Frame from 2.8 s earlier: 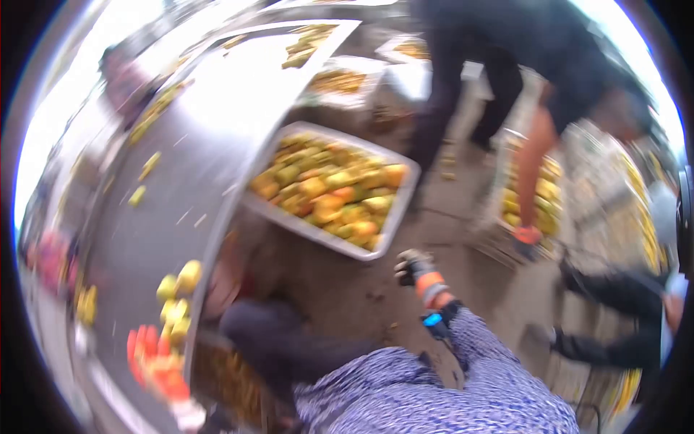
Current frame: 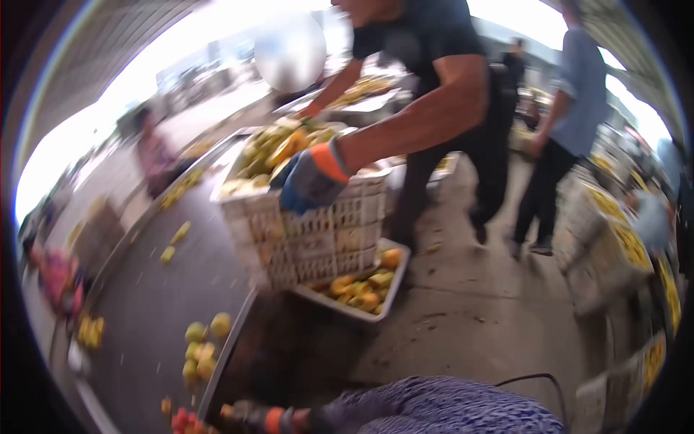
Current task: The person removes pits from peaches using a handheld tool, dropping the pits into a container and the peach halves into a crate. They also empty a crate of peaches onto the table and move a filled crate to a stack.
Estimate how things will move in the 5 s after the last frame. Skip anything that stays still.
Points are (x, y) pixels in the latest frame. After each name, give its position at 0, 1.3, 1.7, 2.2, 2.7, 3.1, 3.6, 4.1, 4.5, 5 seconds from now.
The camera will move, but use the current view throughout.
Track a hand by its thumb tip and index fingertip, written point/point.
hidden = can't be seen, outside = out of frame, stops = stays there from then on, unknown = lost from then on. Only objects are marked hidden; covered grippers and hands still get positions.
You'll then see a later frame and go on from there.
yellow peach half: hidden outside outside outside outside outside (198, 429) outside hidden hidden
left hand: outside/(177, 418) outside/(194, 424) outside/(196, 426) outside/(193, 428) outside/(201, 429) outside/(199, 430) (183, 423)/(195, 418) outside unknown
right hand: (227, 396)/(220, 398) outside outside outside outside outside outside outside outside (215, 321)/(208, 317)

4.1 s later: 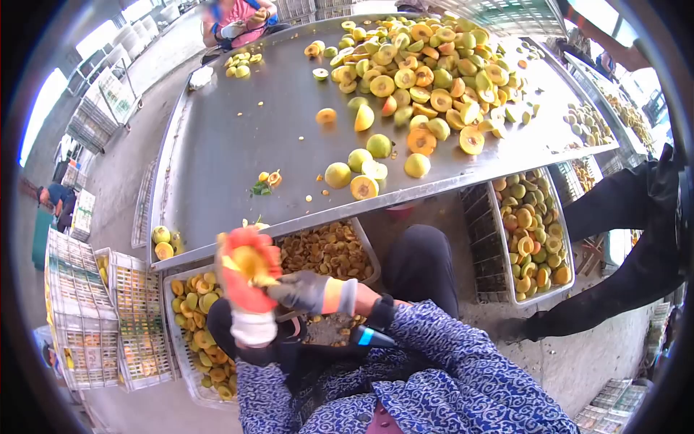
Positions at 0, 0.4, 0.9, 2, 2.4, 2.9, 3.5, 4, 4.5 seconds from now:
metal pitting tool: (271, 283) (288, 273) hidden hidden (412, 91) (285, 107) (272, 132) (292, 214) (268, 268)
yellow-orange peach half: hidden hidden hidden hidden hidden hidden (262, 146) (270, 242) (259, 270)
left hand: (219, 241)/(245, 235) (145, 284)/(142, 276) (279, 200)/(276, 191) (283, 198)/(279, 192) (281, 198)/(278, 191) (281, 200)/(276, 192) (247, 191)/(234, 177) (243, 233)/(262, 212) (229, 261)/(250, 243)
right hand: (270, 297)/(278, 309) (291, 273)/(292, 294) (442, 165)/(435, 153) (351, 155)/(346, 145) (406, 96)/(412, 93) (284, 116)/(290, 110) (270, 157)/(267, 141) (277, 244)/(280, 227) (270, 281)/(270, 273)

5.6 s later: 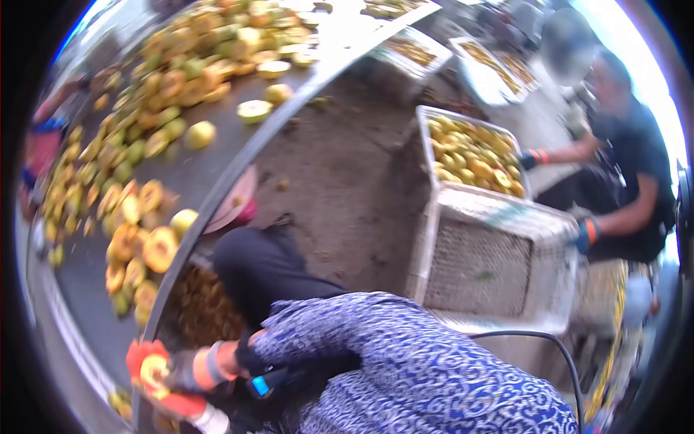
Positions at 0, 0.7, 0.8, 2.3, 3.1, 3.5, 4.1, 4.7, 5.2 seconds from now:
metal pitting tool: (163, 374) (145, 345) (145, 350) (151, 347) (168, 354) (163, 341) (156, 312) (156, 358) (147, 373)
yellow-orange peach half: (154, 373) (135, 335) (137, 337) (130, 339) hidden hidden hidden hidden hidden
yellow peach half: (120, 245) (120, 245) (120, 245) (120, 245) (120, 245) (106, 281) (150, 333) (152, 356) (150, 361)
left hand: (132, 379)/(131, 352) (122, 332)/(126, 310) (116, 333)/(120, 311) (101, 338)/(118, 319) outside (94, 290)/(87, 278) (125, 337)/(111, 322) (121, 369)/(125, 344) (124, 370)/(125, 345)
right hand: (158, 381)/(154, 376) (140, 356)/(139, 353) (139, 347)/(137, 349) (165, 368)/(153, 365) (165, 349)/(178, 368) (163, 342)/(178, 361) (147, 325)/(148, 318) (160, 371)/(164, 364) (146, 371)/(172, 388)

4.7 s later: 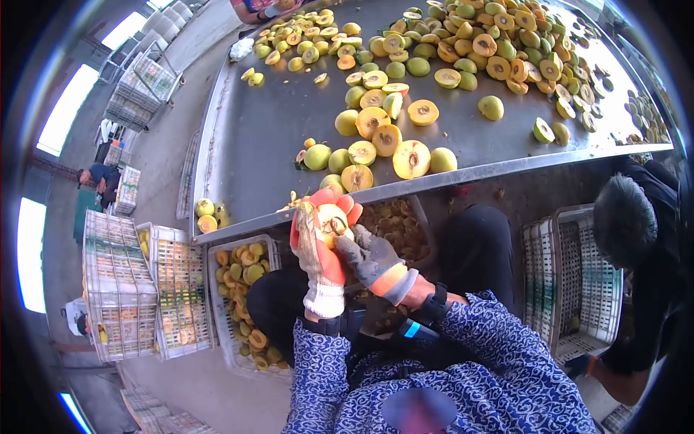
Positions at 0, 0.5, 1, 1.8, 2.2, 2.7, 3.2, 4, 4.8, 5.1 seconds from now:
metal pitting tool: (340, 229) (338, 236) (319, 262) (477, 44) (461, 41) (442, 37) (426, 35) hidden (377, 190) (334, 236)
yellow peach half: (331, 222) (334, 226) (243, 237) hidden hidden hidden hidden hidden hidden hidden
round orange peach half: (423, 112) (423, 112) (423, 112) (423, 112) (423, 112) (423, 112) (423, 112) (423, 112) (308, 231) (328, 231)
left hand: (301, 208)/(325, 195) (315, 215)/(331, 197) (218, 224)/(237, 205) (333, 175)/(327, 162) (334, 173)/(332, 161) (337, 175)/(330, 163) (335, 174)/(329, 165) (308, 187)/(303, 171) (271, 229)/(285, 205) (299, 227)/(308, 204)
right hand: (337, 242)/(338, 238) (340, 235)/(349, 266) (326, 263)/(349, 292) (470, 50)/(476, 48) (477, 55)/(483, 63) (438, 89)/(443, 93) (424, 41)/(429, 37) (467, 86)/(469, 84) (375, 200)/(362, 216) (335, 252)/(338, 242)

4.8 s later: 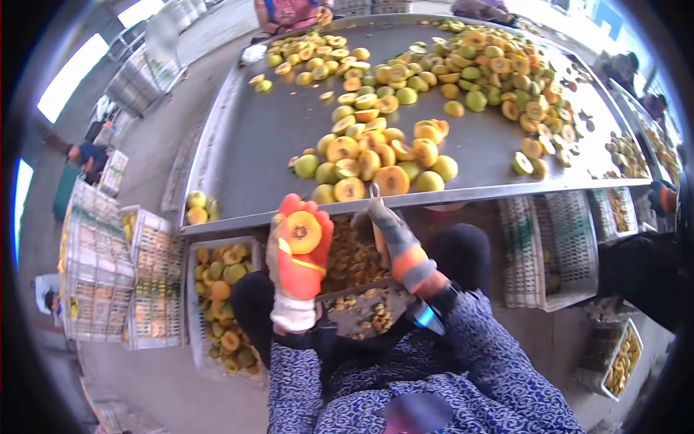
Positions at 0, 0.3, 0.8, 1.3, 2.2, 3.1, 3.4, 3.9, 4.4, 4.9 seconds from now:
metal pitting tool: (375, 196) (330, 235) (335, 244) (341, 253) hidden (368, 205) (344, 227) (338, 238) (335, 241) (331, 241)
round orange peach half: (300, 232) (319, 236) (324, 240) (333, 246) hidden hidden hidden hidden hidden hidden
large orange peach half: (390, 181) (390, 181) (390, 181) (390, 181) (393, 184) (334, 223) (328, 226) (330, 234) stops
left hand: (275, 219)/(290, 200) (302, 220)/(312, 201) (305, 215)/(320, 204) (327, 213)/(347, 217) (395, 172)/(414, 156) (329, 204)/(338, 189) (313, 205)/(324, 192) (316, 211)/(330, 204) (313, 218)/(322, 204) (320, 214)/(330, 201)
right hand: (374, 204)/(358, 219) (330, 248)/(332, 242) (329, 259)/(338, 249) (334, 261)/(333, 264) (349, 240)/(340, 258) (361, 212)/(356, 213) (344, 246)/(338, 232) (334, 249)/(333, 244) (328, 251)/(330, 245) (329, 245)/(320, 249)

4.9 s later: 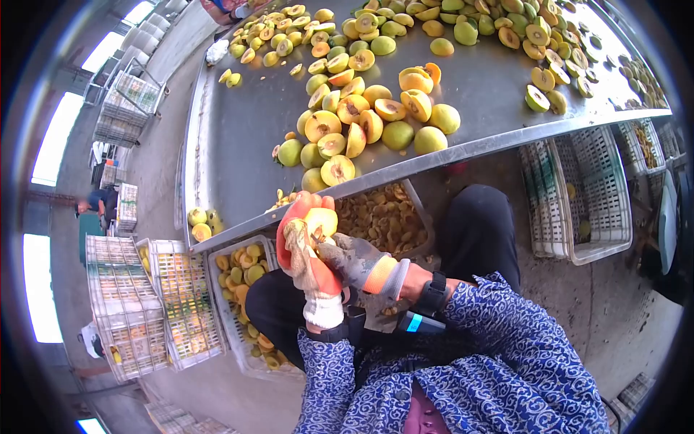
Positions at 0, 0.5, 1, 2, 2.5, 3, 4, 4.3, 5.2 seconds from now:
metal pitting tool: (323, 239) (325, 250) (347, 235) (357, 201) (330, 232) (332, 235) (348, 240) (346, 236) (312, 240)
yellow-green peach half: (337, 170) (337, 170) (337, 170) (328, 228) (319, 228) (321, 229) (343, 219) (341, 215) (265, 246)
left hand: (292, 223)/(304, 200) (302, 221)/(321, 206) (212, 237)/(209, 230) (322, 209)/(323, 198) (289, 219)/(309, 196) (288, 224)/(308, 206) (331, 205)/(351, 196) (332, 209)/(354, 197) (234, 228)/(256, 218)
right hand: (319, 247)/(315, 247) (326, 251)/(322, 273) (345, 228)/(343, 253) (339, 211)/(344, 200) (328, 248)/(326, 240) (324, 249)/(333, 238) (341, 259)/(333, 257) (350, 265)/(339, 249) (327, 242)/(336, 269)

